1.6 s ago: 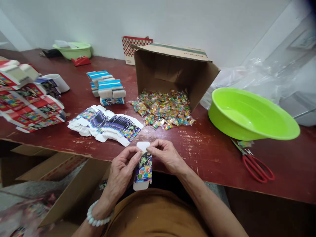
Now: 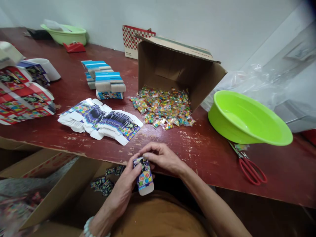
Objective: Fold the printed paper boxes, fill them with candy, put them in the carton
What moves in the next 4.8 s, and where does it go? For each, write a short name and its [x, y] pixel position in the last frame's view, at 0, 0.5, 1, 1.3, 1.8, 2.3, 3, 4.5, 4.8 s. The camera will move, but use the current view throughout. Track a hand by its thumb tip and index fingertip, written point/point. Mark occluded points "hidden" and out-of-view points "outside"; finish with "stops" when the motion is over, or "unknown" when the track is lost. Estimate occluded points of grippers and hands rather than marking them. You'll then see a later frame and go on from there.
purple printed paper box: [144, 175] [118, 213] [134, 173] [138, 169] [139, 167] [143, 168] [144, 174] hidden hidden
small colorful candy packet: hidden [158, 135] [163, 135] [161, 136] [156, 139] [148, 158] hidden hidden hidden
left hand: [142, 161]/[143, 154] [113, 220]/[119, 202] [142, 170]/[141, 160] [146, 167]/[144, 157] [148, 162]/[144, 154] [154, 170]/[150, 159] [148, 158]/[152, 158] [120, 143]/[114, 135] [121, 144]/[112, 135]
right hand: [144, 153]/[140, 152] [162, 139]/[154, 132] [165, 136]/[165, 133] [166, 138]/[167, 137] [157, 140]/[155, 141] [150, 162]/[145, 161] [145, 162]/[145, 159] [133, 131]/[137, 119] [133, 130]/[138, 119]

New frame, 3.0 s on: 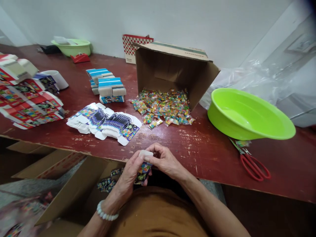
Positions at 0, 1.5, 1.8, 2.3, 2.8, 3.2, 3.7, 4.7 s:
purple printed paper box: [129, 132] [129, 133] [127, 136] [135, 146] [136, 162] [139, 156] [143, 160] [142, 165]
left hand: [147, 154]/[151, 155] [122, 142]/[116, 135] [122, 143]/[115, 135] [122, 150]/[135, 144] [144, 164]/[146, 163] [148, 154]/[145, 154] [143, 153]/[139, 146] [137, 147]/[149, 161]
right hand: [144, 158]/[145, 156] [134, 131]/[138, 121] [134, 130]/[138, 120] [140, 131]/[139, 127] [135, 153]/[136, 133] [143, 146]/[145, 149] [146, 145]/[145, 146] [144, 149]/[146, 150]

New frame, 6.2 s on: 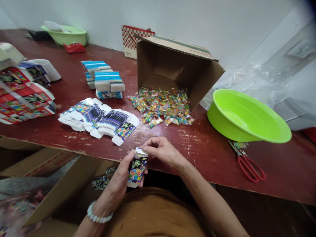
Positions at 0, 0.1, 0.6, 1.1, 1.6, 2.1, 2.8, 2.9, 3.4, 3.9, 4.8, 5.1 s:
left hand: [135, 149]/[146, 161] [136, 150]/[146, 161] [138, 153]/[146, 151] [135, 151]/[141, 160] [133, 152]/[140, 156] [132, 150]/[138, 152] [133, 147]/[143, 146] [132, 147]/[144, 150] [136, 148]/[144, 157] [133, 148]/[145, 151] [137, 151]/[145, 169] [139, 150]/[146, 167]
right hand: [141, 149]/[143, 151] [142, 148]/[143, 152] [140, 150]/[142, 154] [142, 154]/[137, 152] [140, 152]/[139, 146] [137, 154]/[139, 154] [137, 155]/[138, 157] [137, 154]/[136, 155] [136, 152]/[137, 154] [138, 157]/[136, 157] [141, 157]/[141, 159] [141, 156]/[141, 158]

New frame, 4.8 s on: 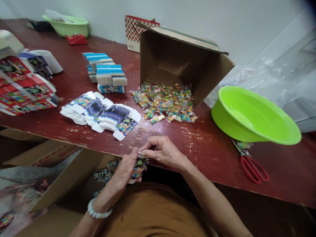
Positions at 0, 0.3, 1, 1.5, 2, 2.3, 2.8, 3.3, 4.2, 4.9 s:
purple printed paper box: [139, 168] [139, 168] [137, 165] [129, 184] [117, 178] [130, 172] [131, 172] [134, 174] [132, 175] [132, 172]
small colorful candy packet: hidden hidden hidden [152, 122] [142, 139] [135, 155] [136, 157] hidden hidden hidden
left hand: [138, 146]/[146, 165] [140, 145]/[147, 163] [136, 147]/[142, 140] [133, 178]/[130, 167] [123, 176]/[128, 168] [138, 168]/[140, 155] [130, 150]/[141, 158] [135, 150]/[141, 154] [132, 152]/[139, 152] [134, 153]/[138, 147]
right hand: [142, 153]/[142, 155] [142, 152]/[142, 154] [140, 161]/[138, 152] [149, 126]/[151, 118] [145, 133]/[144, 132] [137, 150]/[136, 151] [140, 156]/[138, 157] [135, 158]/[137, 157] [135, 154]/[135, 149] [134, 157]/[133, 155]

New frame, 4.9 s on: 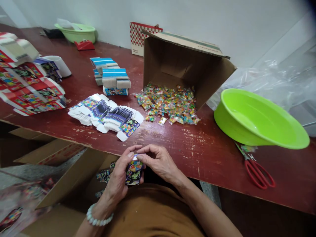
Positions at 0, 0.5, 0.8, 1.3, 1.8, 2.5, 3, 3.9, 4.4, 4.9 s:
purple printed paper box: [134, 171] [132, 169] [133, 170] [134, 171] [130, 171] [126, 169] hidden hidden hidden hidden
purple printed paper box: [129, 127] [129, 127] [129, 127] [129, 127] [129, 127] [129, 127] [129, 127] [129, 127] [130, 160] [131, 155]
left hand: [136, 153]/[140, 148] [133, 151]/[138, 145] [133, 152]/[140, 146] [135, 150]/[143, 145] [133, 153]/[142, 146] [122, 147]/[129, 144] [106, 157]/[103, 151] [120, 136]/[120, 142] [125, 164]/[140, 160] [145, 157]/[144, 161]
right hand: [137, 157]/[136, 155] [138, 158]/[138, 158] [137, 159]/[136, 151] [135, 159]/[139, 157] [135, 162]/[135, 163] [128, 180]/[123, 150] [129, 144]/[131, 129] [140, 135]/[145, 127] [135, 149]/[132, 143] [137, 154]/[134, 143]

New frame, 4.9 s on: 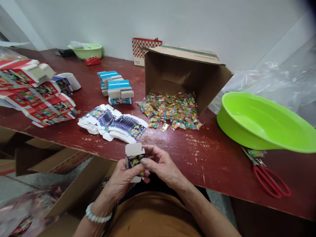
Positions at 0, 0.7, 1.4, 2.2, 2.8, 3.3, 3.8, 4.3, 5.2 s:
purple printed paper box: [135, 162] [145, 168] [139, 172] [139, 172] [128, 202] [138, 173] [141, 175] [142, 175] [133, 179]
small colorful candy packet: [164, 127] [164, 127] [164, 127] [164, 127] [158, 137] [149, 151] hidden hidden hidden
left hand: [149, 163]/[147, 168] [146, 159]/[142, 154] [137, 151]/[148, 162] [137, 151]/[144, 149] [127, 206]/[132, 194] [145, 173]/[146, 163] [148, 166]/[150, 161] [144, 155]/[148, 154] [137, 159]/[143, 154]
right hand: [141, 161]/[137, 150] [148, 152]/[149, 153] [144, 155]/[146, 158] [144, 160]/[138, 158] [166, 132]/[163, 132] [159, 144]/[154, 145] [150, 160]/[144, 162] [148, 161]/[147, 163] [137, 168]/[136, 170]

